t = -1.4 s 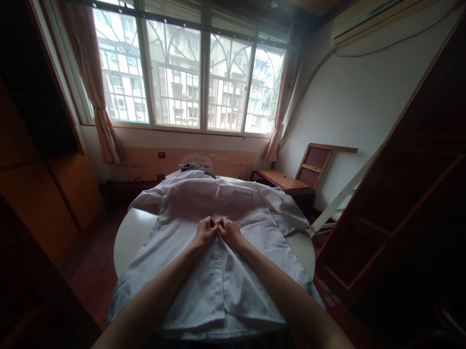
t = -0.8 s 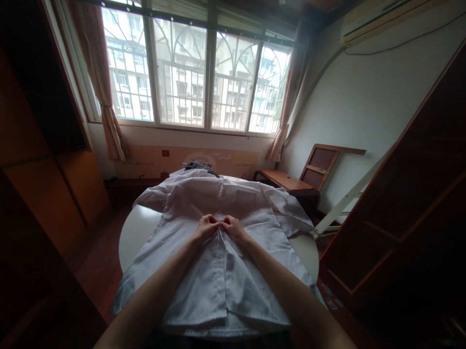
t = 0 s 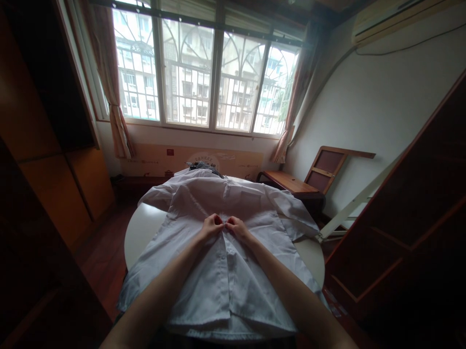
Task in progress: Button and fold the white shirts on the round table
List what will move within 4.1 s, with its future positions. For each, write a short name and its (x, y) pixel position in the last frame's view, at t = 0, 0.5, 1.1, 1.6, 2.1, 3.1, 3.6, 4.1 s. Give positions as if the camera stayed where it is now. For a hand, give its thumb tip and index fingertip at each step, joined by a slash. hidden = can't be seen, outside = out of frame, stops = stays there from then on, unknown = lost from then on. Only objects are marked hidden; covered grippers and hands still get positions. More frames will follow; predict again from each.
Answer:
left hand: (222, 226)/(221, 225) (221, 226)/(222, 225) (223, 225)/(223, 219) (223, 242)/(227, 241) (222, 249)/(221, 246) (224, 247)/(224, 247) (226, 243)/(225, 245) (227, 245)/(226, 247)
right hand: (224, 224)/(225, 226) (225, 224)/(226, 226) (226, 221)/(226, 221) (229, 233)/(227, 231) (224, 245)/(229, 246) (235, 244)/(234, 247) (236, 245)/(239, 246) (232, 247)/(236, 249)

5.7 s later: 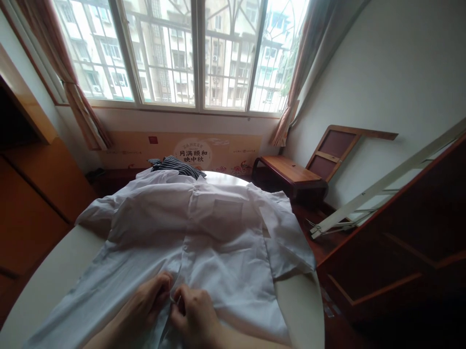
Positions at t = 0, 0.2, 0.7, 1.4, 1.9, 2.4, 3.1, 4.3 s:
white button-up shirt: (186, 250) (182, 254) (175, 264) (176, 262) (175, 263) (176, 262) (176, 261) (179, 258)
right hand: (174, 309)/(170, 306) (176, 305)/(172, 305) (174, 306)/(173, 308) (177, 299)/(177, 300) (178, 299)/(176, 301) (177, 299)/(176, 300) (179, 294)/(178, 296) (183, 290)/(182, 290)

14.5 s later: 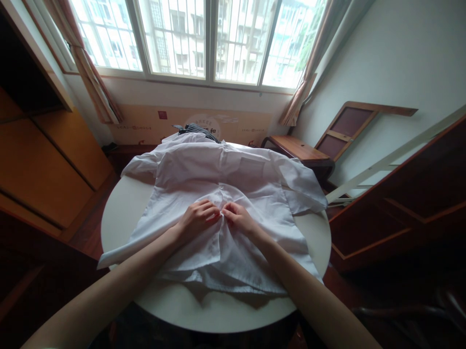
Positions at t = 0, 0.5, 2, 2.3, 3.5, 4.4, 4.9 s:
white button-up shirt: (221, 198) (221, 197) (218, 200) (218, 200) (216, 201) (217, 204) (220, 207)
left hand: (220, 215)/(217, 217) (218, 214)/(218, 216) (210, 220)/(217, 219) (211, 220)/(218, 219) (210, 218)/(213, 221) (167, 184)/(157, 181) (182, 188)/(184, 176)
right hand: (222, 211)/(224, 214) (222, 212)/(221, 215) (214, 273)/(222, 260) (225, 267)/(225, 266) (221, 288)/(216, 280) (229, 287)/(218, 287) (235, 244)/(232, 240)

